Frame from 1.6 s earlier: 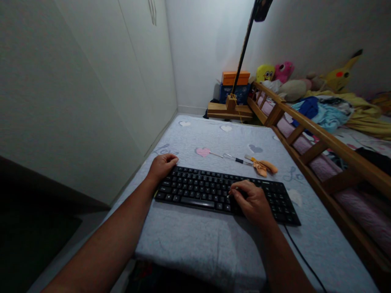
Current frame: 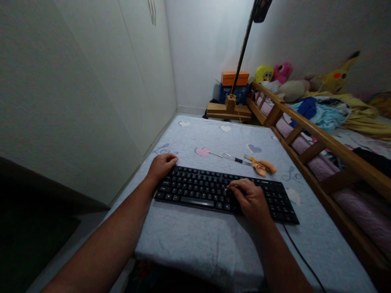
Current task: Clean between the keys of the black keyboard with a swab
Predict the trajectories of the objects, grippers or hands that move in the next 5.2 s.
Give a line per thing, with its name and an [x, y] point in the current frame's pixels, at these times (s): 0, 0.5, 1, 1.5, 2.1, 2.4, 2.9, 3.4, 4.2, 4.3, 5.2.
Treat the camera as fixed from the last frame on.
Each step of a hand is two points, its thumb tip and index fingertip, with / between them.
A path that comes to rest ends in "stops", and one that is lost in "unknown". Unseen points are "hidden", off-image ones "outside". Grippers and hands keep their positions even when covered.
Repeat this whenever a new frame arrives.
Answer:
small cotton swab: [229, 188] [226, 191] [227, 188] [229, 188] [231, 193] [230, 189] [236, 190] [237, 196] [234, 195] [236, 196] [235, 189]
right hand: [233, 187]/[229, 189] [230, 189]/[225, 191] [230, 189]/[225, 190] [234, 187]/[230, 188] [234, 191]/[230, 193] [234, 187]/[230, 189] [240, 187]/[236, 188] [241, 192]/[237, 194] [238, 192]/[235, 195] [240, 192]/[237, 194] [239, 189]/[234, 190]

